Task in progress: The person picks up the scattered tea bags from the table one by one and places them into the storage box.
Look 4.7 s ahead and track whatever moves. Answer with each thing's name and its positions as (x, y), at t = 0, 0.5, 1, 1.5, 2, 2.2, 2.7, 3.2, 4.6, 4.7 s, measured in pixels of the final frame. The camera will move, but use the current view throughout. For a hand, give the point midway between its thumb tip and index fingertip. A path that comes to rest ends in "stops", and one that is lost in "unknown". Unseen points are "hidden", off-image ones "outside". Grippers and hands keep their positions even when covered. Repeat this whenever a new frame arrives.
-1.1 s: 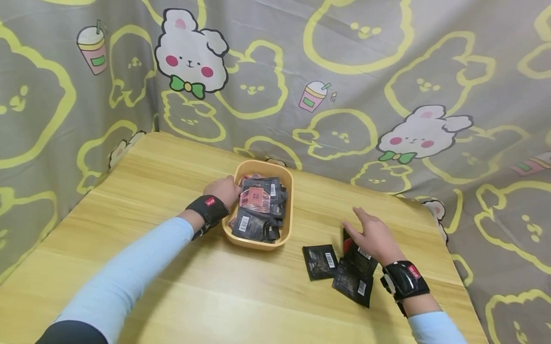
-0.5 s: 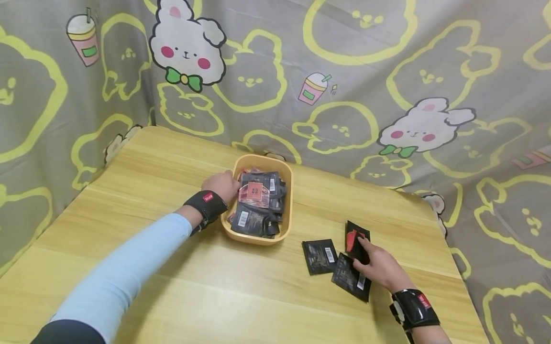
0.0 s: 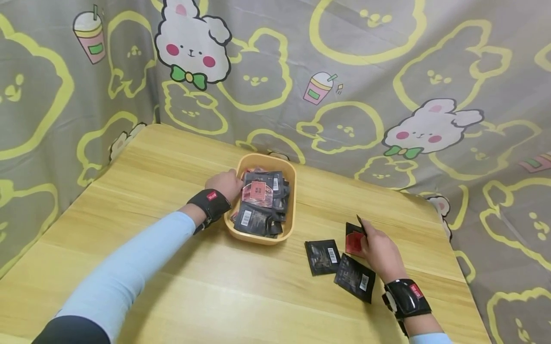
black tea bag with barcode: (362, 227) (313, 199) (269, 203) (271, 207) stops
red and black tea bag: (354, 241) (354, 241) (354, 241) (354, 241) (358, 239) (358, 238) (357, 222) (309, 179) (266, 186) (266, 186)
right hand: (369, 228) (321, 202) (276, 196) (338, 207) (358, 239) (361, 239) (368, 229) (320, 182) (318, 248) (316, 251)

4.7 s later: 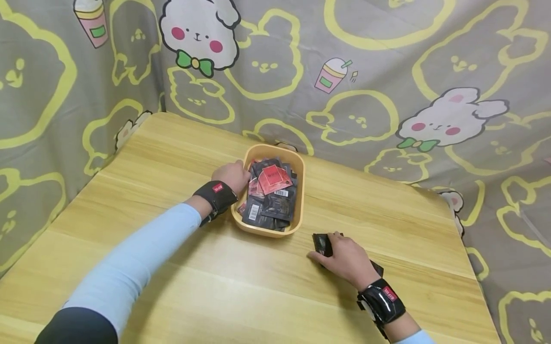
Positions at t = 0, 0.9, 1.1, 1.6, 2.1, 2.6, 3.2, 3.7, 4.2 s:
black tea bag with barcode: (325, 247) (327, 203) (313, 197) (276, 205) (274, 210) stops
black tea bag with barcode: (374, 269) (374, 269) (374, 269) (374, 269) (374, 269) (374, 269) (381, 274) (379, 237) (307, 197)
right hand: (325, 246) (339, 207) (326, 201) (287, 195) (293, 213) (338, 234) (371, 266) (369, 228) (311, 185)

